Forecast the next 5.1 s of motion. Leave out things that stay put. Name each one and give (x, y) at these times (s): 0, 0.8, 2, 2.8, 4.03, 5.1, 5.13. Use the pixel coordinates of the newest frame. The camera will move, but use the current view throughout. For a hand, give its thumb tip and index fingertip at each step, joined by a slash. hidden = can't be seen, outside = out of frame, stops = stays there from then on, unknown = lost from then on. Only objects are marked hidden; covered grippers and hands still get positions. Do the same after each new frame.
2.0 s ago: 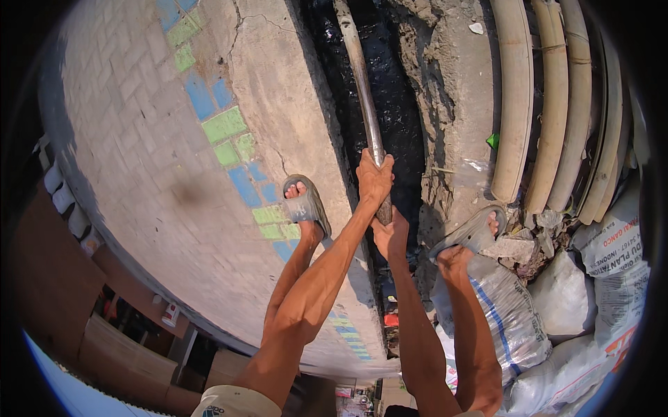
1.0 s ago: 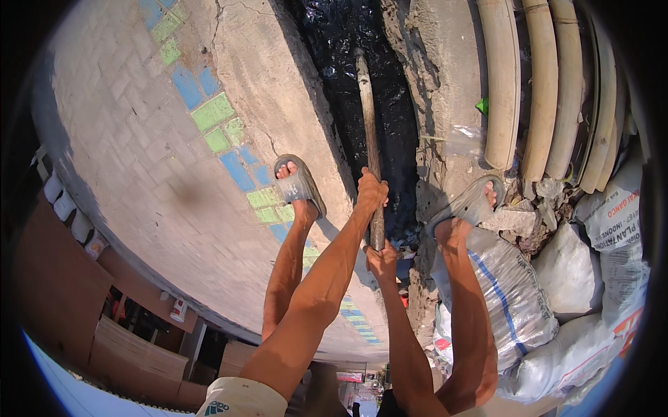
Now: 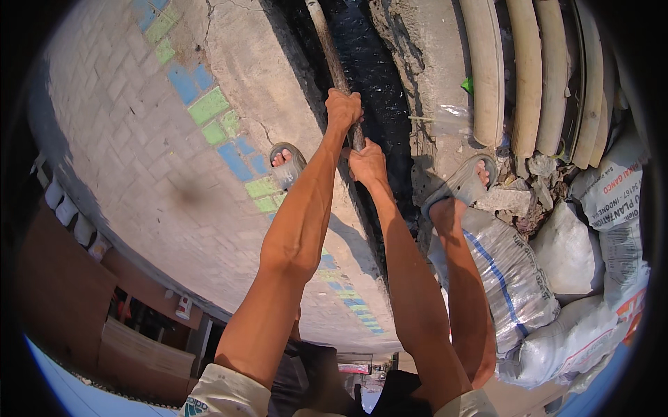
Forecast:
hoe with long wooden handle: (330, 52) (367, 158) (376, 211) (387, 290) (396, 278) (385, 282) (388, 278)
left hand: (359, 99)/(347, 102) (379, 195)/(378, 200) (372, 215)/(371, 218) (385, 304)/(382, 305) (385, 271)/(382, 273) (384, 296)/(381, 296) (385, 290)/(382, 290)
right hand: (349, 155)/(358, 154) (360, 243)/(377, 236) (362, 260)/(368, 254) (373, 336)/(377, 330) (383, 298)/(383, 296) (374, 321)/(378, 317) (374, 317)/(379, 312)

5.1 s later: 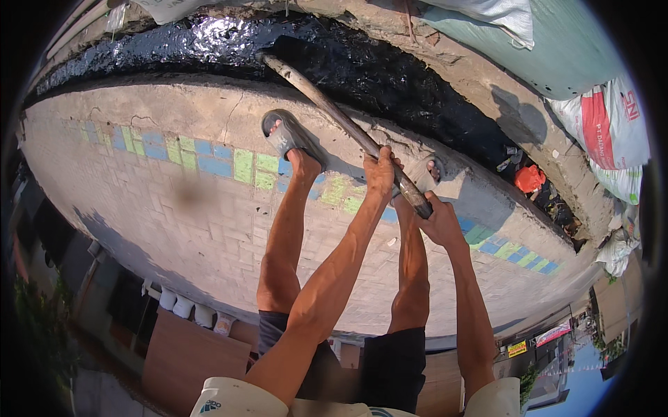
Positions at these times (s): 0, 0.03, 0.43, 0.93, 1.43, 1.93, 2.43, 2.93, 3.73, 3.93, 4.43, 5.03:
hoe with long wooden handle: (332, 111) (314, 97) (270, 75) (392, 129) (330, 112) (232, 60) (349, 81) (415, 128) (241, 83) (214, 71) (303, 96) (440, 148)
left hand: (387, 143)/(386, 148) (371, 130)/(371, 135) (297, 85)/(303, 94) (410, 134)/(413, 141) (376, 136)/(375, 141) (253, 58)/(260, 68) (390, 103)/(395, 117) (440, 142)/(439, 148) (288, 95)/(292, 103) (237, 69)/(245, 77) (341, 113)/(345, 120) (482, 190)/(480, 196)
right hand: (417, 213)/(423, 198) (403, 199)/(409, 183) (314, 112)/(314, 104) (453, 229)/(459, 219) (427, 221)/(433, 214) (254, 77)/(260, 71) (396, 144)/(405, 128) (471, 227)/(477, 221) (319, 144)/(327, 135) (240, 92)/(245, 86) (359, 152)/(365, 139) (494, 260)/(500, 255)

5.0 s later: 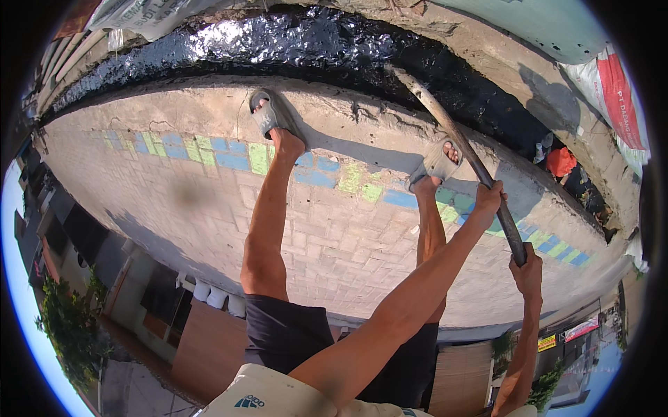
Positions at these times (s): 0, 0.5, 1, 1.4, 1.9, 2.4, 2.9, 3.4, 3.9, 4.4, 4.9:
hoe with long wooden handle: (455, 133) (246, 85) (216, 65) (325, 70) (435, 116) (337, 99) (174, 67) (263, 62) (322, 95) (271, 74) (225, 60)
left hand: (501, 179)/(499, 186) (295, 98)/(299, 103) (258, 63)/(264, 71) (377, 96)/(377, 104) (467, 142)/(469, 148) (405, 142)/(401, 147) (196, 63)/(204, 68) (313, 79)/(317, 89) (377, 127)/(380, 135) (205, 49)/(210, 58) (268, 67)/(270, 84)
right hand: (513, 256)/(519, 251) (322, 147)/(331, 138) (256, 78)/(263, 77) (373, 134)/(381, 120) (489, 228)/(497, 225) (444, 225)/(452, 221) (195, 78)/(200, 73) (309, 122)/(325, 108) (399, 201)/(407, 189) (199, 67)/(205, 61) (252, 101)/(263, 94)

